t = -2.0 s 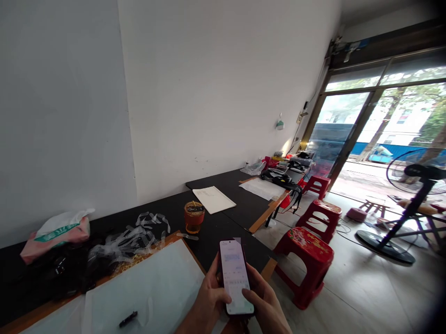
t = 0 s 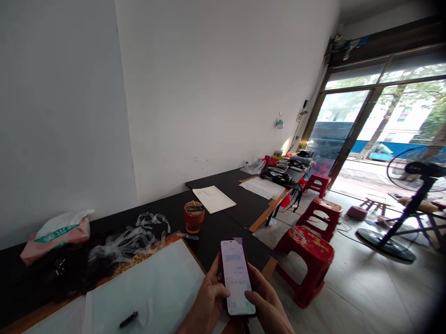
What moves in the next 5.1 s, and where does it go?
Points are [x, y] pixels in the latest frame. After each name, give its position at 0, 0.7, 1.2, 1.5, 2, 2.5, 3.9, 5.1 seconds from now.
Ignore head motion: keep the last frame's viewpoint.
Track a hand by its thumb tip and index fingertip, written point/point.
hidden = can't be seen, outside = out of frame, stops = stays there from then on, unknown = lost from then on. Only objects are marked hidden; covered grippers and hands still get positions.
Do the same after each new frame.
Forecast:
left hand: [229, 298]/[223, 250] [230, 288]/[221, 251] [229, 295]/[222, 250] [229, 294]/[222, 250] [229, 295]/[222, 251] [230, 301]/[223, 251] [230, 300]/[225, 249] [228, 289]/[220, 253]
right hand: [246, 288]/[243, 261] [247, 289]/[242, 261] [246, 289]/[243, 262] [246, 289]/[243, 261] [246, 290]/[243, 262] [248, 295]/[242, 262] [247, 299]/[242, 262] [253, 272]/[238, 261]

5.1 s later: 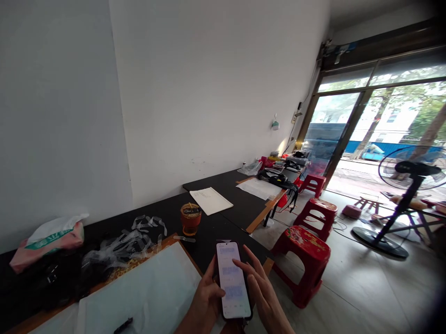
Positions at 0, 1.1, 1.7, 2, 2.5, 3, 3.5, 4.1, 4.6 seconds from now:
left hand: [225, 292]/[218, 255] [225, 293]/[219, 255] [217, 266]/[217, 254] stops
right hand: [250, 273]/[235, 263] [234, 277]/[227, 256] [246, 282]/[240, 263] [245, 292]/[239, 264] [239, 306]/[231, 282] [239, 306]/[230, 287] [256, 305]/[241, 287] [250, 311]/[238, 300] [248, 311]/[235, 299]

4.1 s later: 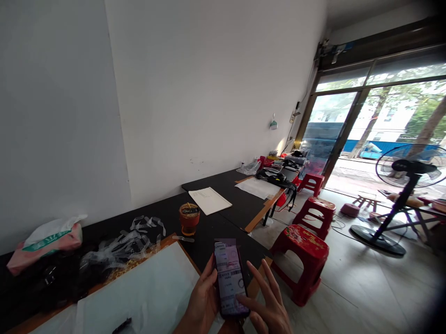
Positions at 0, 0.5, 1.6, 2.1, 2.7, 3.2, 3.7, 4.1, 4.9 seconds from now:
right hand: [248, 309]/[236, 298] [246, 309]/[234, 297] [248, 303]/[235, 280] [246, 303]/[234, 281] [245, 304]/[234, 282] [244, 303]/[233, 281] [244, 303]/[234, 282] [244, 303]/[233, 281] [248, 303]/[236, 280]

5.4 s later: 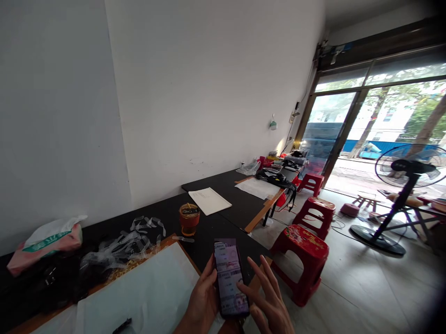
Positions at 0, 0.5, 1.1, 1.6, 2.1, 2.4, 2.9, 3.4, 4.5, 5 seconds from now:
right hand: [248, 303]/[237, 281] [248, 304]/[237, 281] [242, 304]/[231, 284] [244, 305]/[233, 283] [251, 303]/[239, 284] [250, 303]/[237, 286] [249, 298]/[237, 279] [247, 300]/[235, 281] [249, 297]/[241, 272] [247, 302]/[235, 286]

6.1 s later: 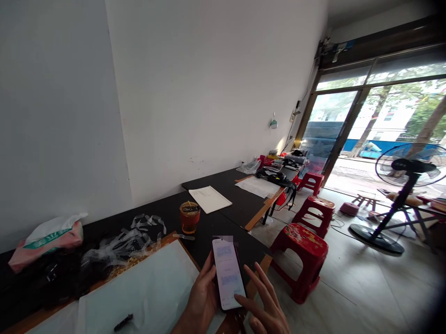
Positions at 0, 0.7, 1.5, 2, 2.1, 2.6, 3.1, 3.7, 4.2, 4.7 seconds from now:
left hand: [214, 262]/[213, 251] [214, 262]/[212, 252] [222, 294]/[215, 251] [223, 298]/[216, 250] [223, 299]/[218, 250] [225, 300]/[217, 251] [224, 300]/[218, 250] [225, 298]/[216, 251] [230, 294]/[217, 250] [226, 303]/[218, 250]
right hand: [249, 316]/[235, 296] [246, 318]/[235, 301] [242, 283]/[235, 259] [240, 278]/[236, 260] [240, 278]/[236, 260] [240, 277]/[236, 260] [237, 281]/[234, 260] [233, 280]/[234, 259] [232, 278]/[234, 259] [239, 288]/[235, 260]

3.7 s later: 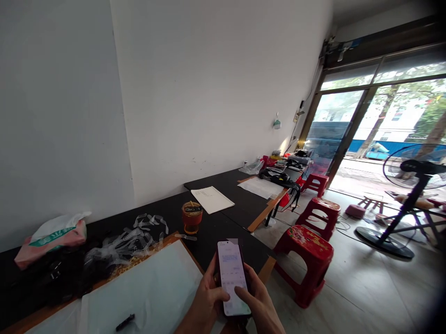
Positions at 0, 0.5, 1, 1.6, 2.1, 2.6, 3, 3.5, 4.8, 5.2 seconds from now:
left hand: [228, 300]/[219, 252] [233, 297]/[219, 251] [228, 306]/[220, 251] [231, 297]/[220, 252] [227, 302]/[220, 251] [225, 290]/[221, 251] [227, 292]/[219, 252] [228, 295]/[219, 252] [227, 304]/[221, 251] [227, 304]/[220, 251]
right hand: [236, 282]/[236, 261] [235, 281]/[236, 260] [243, 291]/[237, 262] [241, 285]/[237, 261] [243, 293]/[238, 262] [245, 295]/[239, 261] [245, 295]/[239, 262] [246, 292]/[239, 262] [244, 283]/[240, 262] [244, 283]/[239, 262]

